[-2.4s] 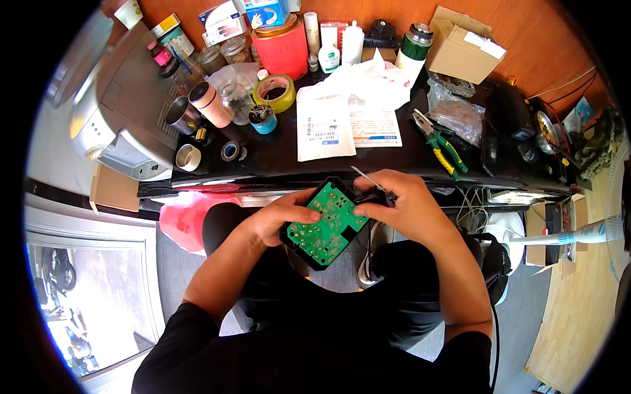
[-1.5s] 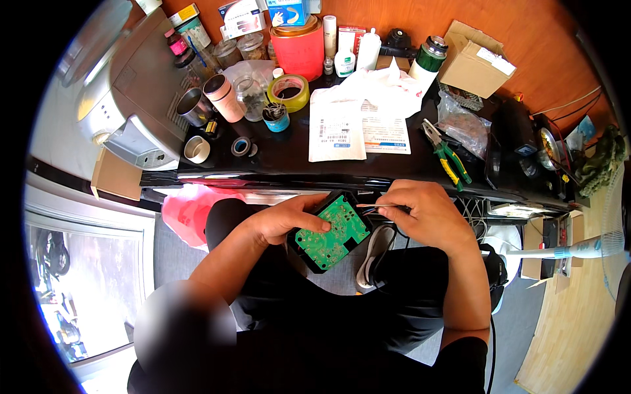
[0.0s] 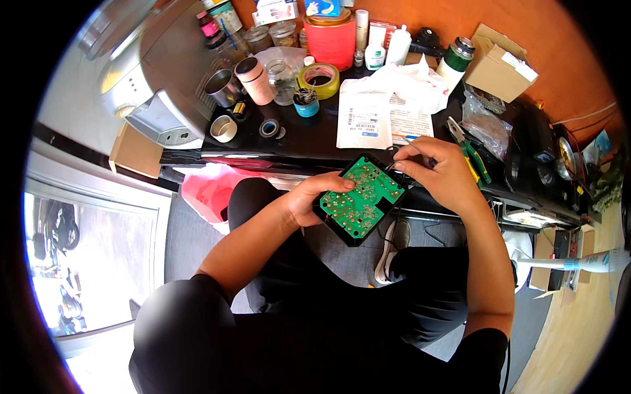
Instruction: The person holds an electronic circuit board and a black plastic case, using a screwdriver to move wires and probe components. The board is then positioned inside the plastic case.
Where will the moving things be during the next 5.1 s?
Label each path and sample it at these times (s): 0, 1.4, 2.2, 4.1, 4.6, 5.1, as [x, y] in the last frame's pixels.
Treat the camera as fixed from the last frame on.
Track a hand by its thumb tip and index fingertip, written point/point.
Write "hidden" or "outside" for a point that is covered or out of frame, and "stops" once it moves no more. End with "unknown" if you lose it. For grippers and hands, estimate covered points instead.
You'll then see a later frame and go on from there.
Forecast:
green circuit board: [361, 198] [344, 162] [351, 175] [362, 196] [342, 190] [343, 199]
black plastic case: [359, 201] [344, 165] [351, 175] [356, 177] [340, 192] [342, 200]
screwdriver: [412, 161] [379, 182] [406, 158] [420, 167] [417, 151] [411, 157]
left hand: [350, 181]/[371, 182] [340, 164]/[347, 135] [344, 183]/[351, 137] [362, 203]/[360, 165] [346, 169]/[355, 168] [355, 185]/[356, 176]
right hand: [401, 166]/[402, 156] [364, 204]/[368, 167] [375, 162]/[374, 150] [392, 169]/[389, 156] [394, 164]/[390, 153] [393, 165]/[395, 159]

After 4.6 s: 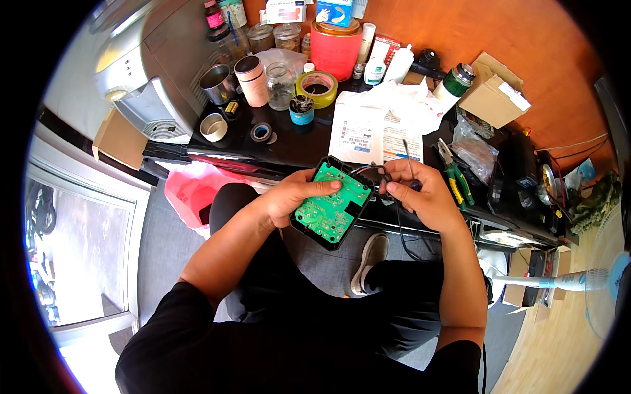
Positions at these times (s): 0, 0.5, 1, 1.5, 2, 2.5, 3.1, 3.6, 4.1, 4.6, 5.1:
green circuit board: [332, 203] [332, 212] [334, 217] [333, 226] [337, 228] [336, 223] [338, 233] [338, 233] [337, 230] [336, 245] [337, 247]
black plastic case: [330, 205] [331, 213] [333, 218] [332, 227] [336, 229] [335, 224] [337, 235] [337, 234] [336, 231] [335, 246] [337, 247]
screwdriver: [411, 171] [405, 177] [391, 198] [384, 222] [379, 222] [376, 205] [377, 220] [381, 202] [386, 203] [372, 221] [363, 222]
left hand: [340, 184]/[347, 182] [346, 200]/[346, 190] [348, 207]/[349, 197] [349, 217]/[352, 206] [352, 217]/[356, 209] [353, 211]/[354, 205] [354, 227]/[353, 218] [355, 223]/[356, 218] [353, 223]/[354, 216] [352, 244]/[347, 232] [355, 244]/[350, 236]
right hand: [387, 182]/[383, 170] [387, 184]/[389, 178] [385, 201]/[389, 196] [378, 225]/[375, 212] [376, 218]/[371, 211] [381, 209]/[379, 201] [375, 225]/[376, 217] [372, 217]/[381, 205] [379, 211]/[379, 204] [375, 227]/[374, 222] [374, 231]/[376, 227]

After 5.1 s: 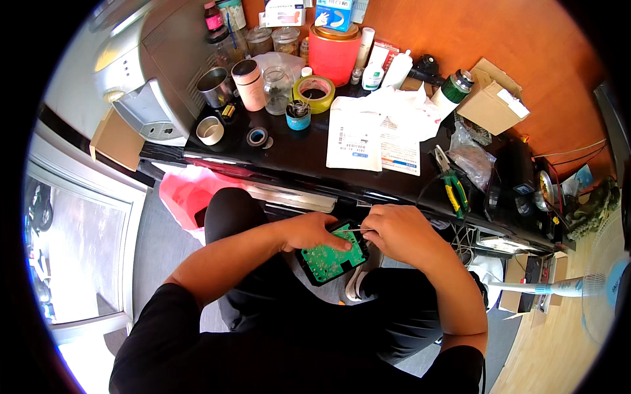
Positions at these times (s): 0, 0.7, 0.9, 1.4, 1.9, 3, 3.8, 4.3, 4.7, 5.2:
green circuit board: [332, 254] [335, 247] [334, 249] [335, 247] [335, 248] [336, 256] [330, 255] [333, 249] [334, 245] [337, 238]
black plastic case: [332, 254] [334, 247] [333, 249] [334, 247] [334, 248] [336, 256] [330, 255] [333, 247] [334, 244] [338, 235]
screwdriver: [359, 230] [364, 219] [364, 220] [365, 220] [361, 225] [362, 227] [370, 216] [380, 214] [367, 216] [364, 214]
left hand: [350, 251]/[345, 243] [350, 240]/[349, 230] [349, 242]/[348, 231] [352, 241]/[349, 234] [351, 243]/[347, 234] [359, 244]/[358, 229] [357, 244]/[354, 230] [351, 241]/[349, 220] [352, 230]/[341, 214] [350, 221]/[338, 203]
right hand: [369, 238]/[372, 235] [366, 226]/[369, 222] [365, 227]/[366, 221] [366, 226]/[365, 221] [365, 230]/[365, 225] [366, 237]/[367, 228] [364, 237]/[361, 225] [374, 228]/[373, 220] [370, 223]/[370, 220] [366, 218]/[366, 215]

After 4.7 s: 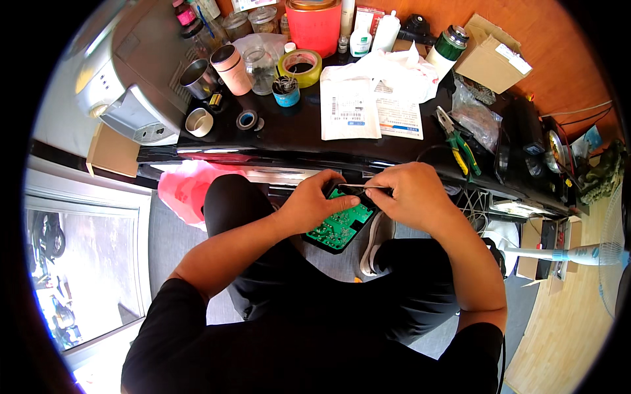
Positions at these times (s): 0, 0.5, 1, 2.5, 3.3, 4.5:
green circuit board: [339, 221] [341, 213] [342, 214] [339, 199] hidden hidden
black plastic case: [339, 220] [341, 210] [340, 208] [335, 182] [334, 172] [334, 170]
screwdriver: [370, 186] [366, 184] [363, 186] [368, 172] [366, 168] [363, 159]
left hand: [355, 204]/[343, 187] [352, 193]/[338, 176] [355, 195]/[337, 176] [344, 181]/[333, 157] [343, 185]/[326, 153] [338, 181]/[325, 151]
right hand: [373, 194]/[374, 191] [368, 189]/[368, 186] [368, 190]/[368, 186] [366, 176]/[367, 174] [361, 181]/[371, 182] [356, 173]/[365, 190]

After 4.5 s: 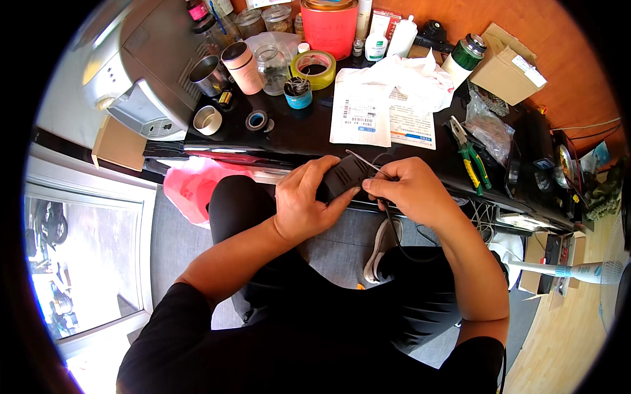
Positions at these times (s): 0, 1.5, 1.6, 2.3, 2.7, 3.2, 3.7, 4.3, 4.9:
screwdriver: [375, 167] [374, 167] [376, 166] [385, 176] [379, 171] [380, 164] [373, 181] [376, 175] [373, 182]
right hand: [367, 183]/[374, 199] [360, 178]/[361, 193] [361, 177]/[362, 193] [372, 188]/[372, 187] [365, 187]/[367, 193] [364, 180]/[361, 189] [366, 187]/[371, 189] stops

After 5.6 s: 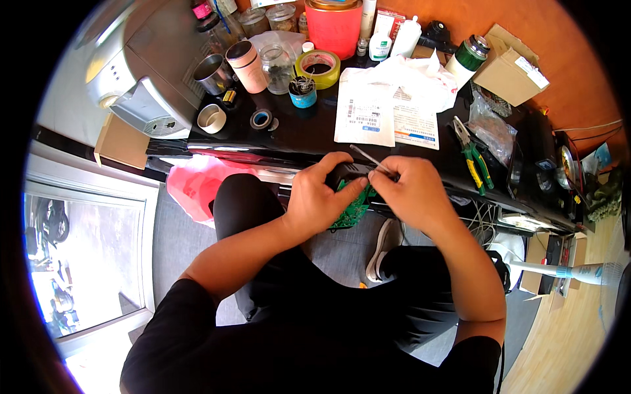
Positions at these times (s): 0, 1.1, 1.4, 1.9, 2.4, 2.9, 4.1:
green circuit board: [351, 207] [342, 194] [335, 183] [336, 190] [353, 195] [356, 203] hidden
black plastic case: [350, 183] [341, 197] [335, 186] [336, 195] [352, 198] [355, 206] [384, 195]
screwdriver: [380, 164] [455, 197] [440, 209] [375, 226] [379, 236] [384, 246] [426, 185]
left hand: [359, 184]/[348, 163] [340, 152]/[344, 158] [331, 145]/[349, 156] [335, 149]/[358, 164] [348, 170]/[364, 165] [354, 183]/[365, 172] [367, 197]/[372, 181]
right hand: [373, 175]/[381, 182] [424, 181]/[428, 189] [416, 194]/[418, 197] [366, 224]/[352, 197] [379, 223]/[367, 200] [380, 228]/[370, 210] [402, 182]/[397, 195]

